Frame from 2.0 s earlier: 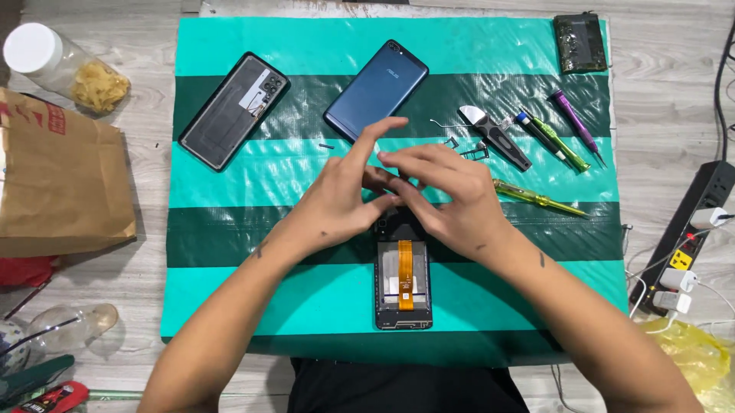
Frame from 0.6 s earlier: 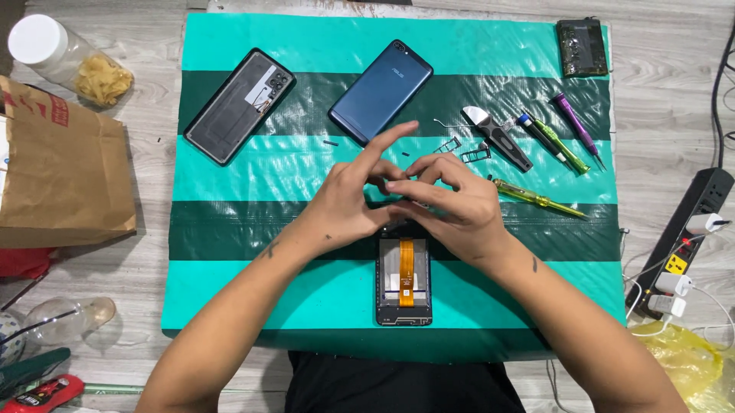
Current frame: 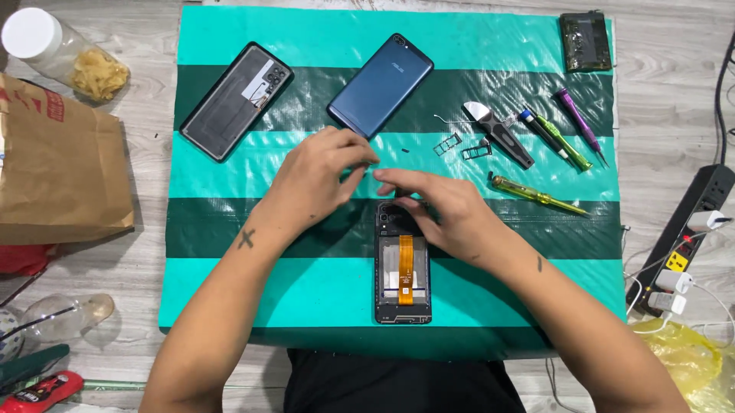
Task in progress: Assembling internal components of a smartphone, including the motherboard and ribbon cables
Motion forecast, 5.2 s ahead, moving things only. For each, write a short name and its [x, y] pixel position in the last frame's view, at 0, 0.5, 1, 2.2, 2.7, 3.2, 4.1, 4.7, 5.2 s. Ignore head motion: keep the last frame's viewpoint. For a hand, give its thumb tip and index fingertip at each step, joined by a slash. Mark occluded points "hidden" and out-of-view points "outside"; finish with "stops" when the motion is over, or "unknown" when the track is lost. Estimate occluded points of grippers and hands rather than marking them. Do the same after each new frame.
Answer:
black precision screwdriver: hidden hidden [405, 187] hidden hidden hidden [460, 169] stops
left hand: [362, 166]/[373, 165] [372, 175]/[366, 180] [376, 170]/[369, 171] [371, 164]/[386, 153] [373, 164]/[385, 156] [377, 161]/[372, 138] [392, 188]/[398, 166] stops
right hand: [396, 199]/[378, 173] [393, 197]/[379, 183] [394, 196]/[388, 168] [395, 195]/[376, 178] [394, 196]/[375, 183] [399, 200]/[378, 180] [446, 173]/[485, 129] [444, 176]/[482, 132] [447, 172]/[484, 124]

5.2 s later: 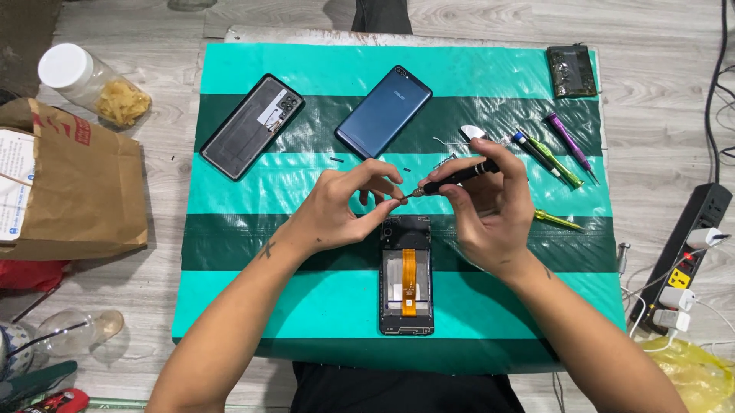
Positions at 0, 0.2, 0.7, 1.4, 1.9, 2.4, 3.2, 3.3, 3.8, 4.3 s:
black precision screwdriver: [456, 178] [456, 174] [437, 183] [392, 204] [389, 207] hidden hidden hidden hidden hidden
left hand: [393, 201]/[402, 184] [392, 199]/[401, 182] [389, 198]/[400, 180] [368, 219]/[384, 202] [372, 220]/[376, 207] [365, 216]/[391, 184] [387, 219]/[400, 138] [391, 221]/[398, 136] [391, 220]/[402, 142] [375, 220]/[389, 125]
right hand: [443, 185]/[474, 142] [450, 180]/[479, 136] [440, 188]/[455, 166] [392, 207]/[386, 187] [395, 208]/[378, 187] [386, 208]/[372, 195] [387, 205]/[373, 196] [380, 209]/[371, 201] [374, 212]/[367, 207] [377, 210]/[365, 205]

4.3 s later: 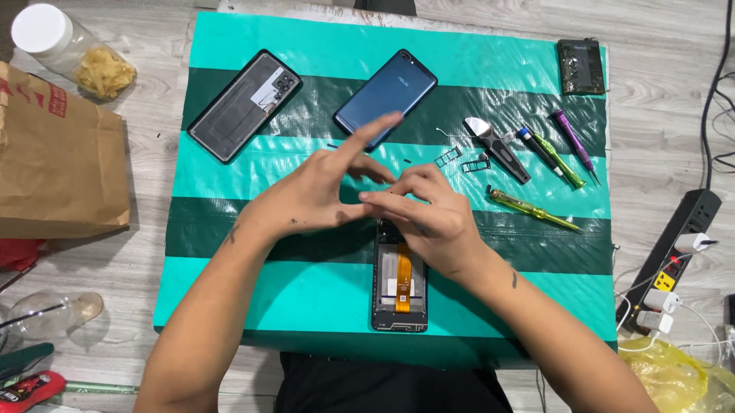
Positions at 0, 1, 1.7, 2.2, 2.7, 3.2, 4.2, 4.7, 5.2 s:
opened smartphone with orange ribbon cable: [400, 268] [400, 268] [400, 268] [400, 268] [400, 268] [342, 258] [343, 258] [373, 263] [373, 263]
black precision screwdriver: hidden hidden hidden hidden hidden hidden hidden [468, 150] [473, 185]
left hand: [376, 214]/[397, 113] [360, 178]/[362, 178] [359, 169]/[351, 170] [365, 162]/[370, 152] [366, 158]/[375, 144] [370, 167]/[379, 156] [339, 213]/[341, 221] [390, 198]/[398, 185] [405, 194]/[404, 172]
right hand: [379, 202]/[366, 197] [379, 206]/[362, 199] [376, 207]/[363, 197] [373, 204]/[359, 193] [380, 206]/[362, 194] [377, 204]/[362, 190] [392, 272]/[382, 221] [463, 183]/[456, 122] [459, 189]/[488, 181]

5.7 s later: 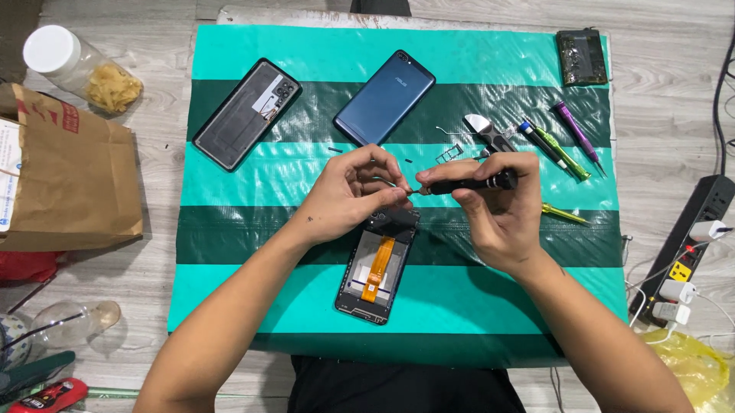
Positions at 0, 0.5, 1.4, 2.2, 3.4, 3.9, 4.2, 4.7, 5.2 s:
black precision screwdriver: [465, 185] [465, 185] [417, 204] [412, 214] hidden hidden hidden hidden hidden
left hand: [402, 192]/[401, 173] [402, 191]/[400, 174] [391, 230]/[409, 195] [389, 235]/[408, 198] [408, 235]/[418, 174] [399, 231]/[426, 154] [369, 230]/[394, 199] [374, 241]/[382, 211] [373, 240]/[377, 215]
right hand: [451, 188]/[476, 181] [459, 188]/[482, 185] [403, 219]/[414, 198] [401, 228]/[396, 208] [396, 225]/[385, 211] [396, 225]/[383, 214] [401, 223]/[382, 215] [394, 228]/[384, 214] [395, 236]/[379, 212]

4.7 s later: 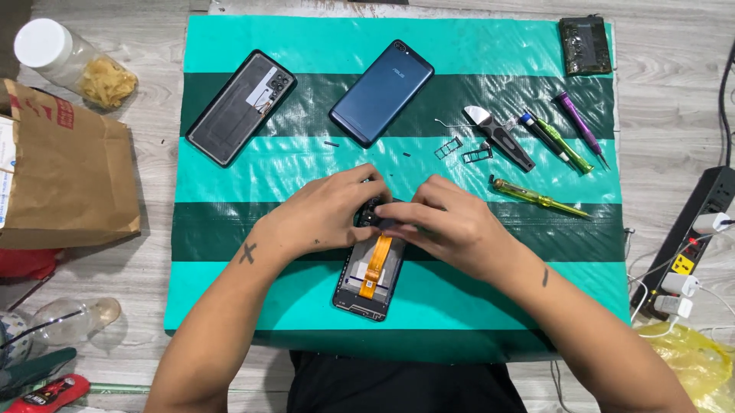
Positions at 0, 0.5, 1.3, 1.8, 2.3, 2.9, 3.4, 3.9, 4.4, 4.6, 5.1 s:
opened smartphone with orange ribbon cable: [372, 260] [371, 260] [401, 248] stops
black precision screwdriver: hidden hidden [455, 153] [447, 159] [448, 159] [448, 161] [465, 174] [463, 182] [423, 191] [409, 199] [396, 203]
left hand: [373, 237]/[381, 206] [373, 236]/[377, 210] [381, 178]/[385, 173] [389, 171]/[381, 175] [386, 176]/[379, 176] [392, 173]/[387, 174] [408, 179]/[407, 188] [407, 177]/[408, 188] [389, 199]/[388, 201] [376, 210]/[376, 210] [368, 212]/[374, 214]
right hand: [394, 224]/[382, 210] [394, 233]/[377, 208] [451, 159]/[463, 101] [439, 167]/[453, 111] [440, 165]/[454, 113] [441, 166]/[458, 115] [456, 181]/[490, 145] [454, 188]/[481, 160] [413, 199]/[425, 163] [394, 204]/[397, 173] [385, 211]/[379, 190]

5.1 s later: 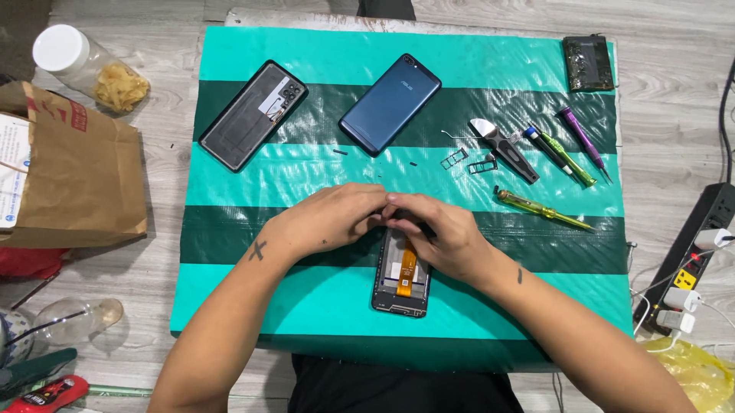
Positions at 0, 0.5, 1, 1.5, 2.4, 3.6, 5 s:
black precision screwdriver: [404, 209] [391, 213] hidden hidden [409, 220] [410, 226] [450, 169]
left hand: [375, 218]/[381, 220] [371, 216]/[380, 211] [395, 222]/[423, 143] [392, 221]/[422, 143] [376, 183]/[376, 178] [372, 187]/[374, 181] [378, 166]/[376, 172]
right hand: [392, 218]/[387, 197] [400, 210]/[386, 190] [390, 209]/[381, 194] [386, 208]/[375, 196] [390, 223]/[372, 194] [387, 228]/[371, 209] [453, 189]/[436, 147]

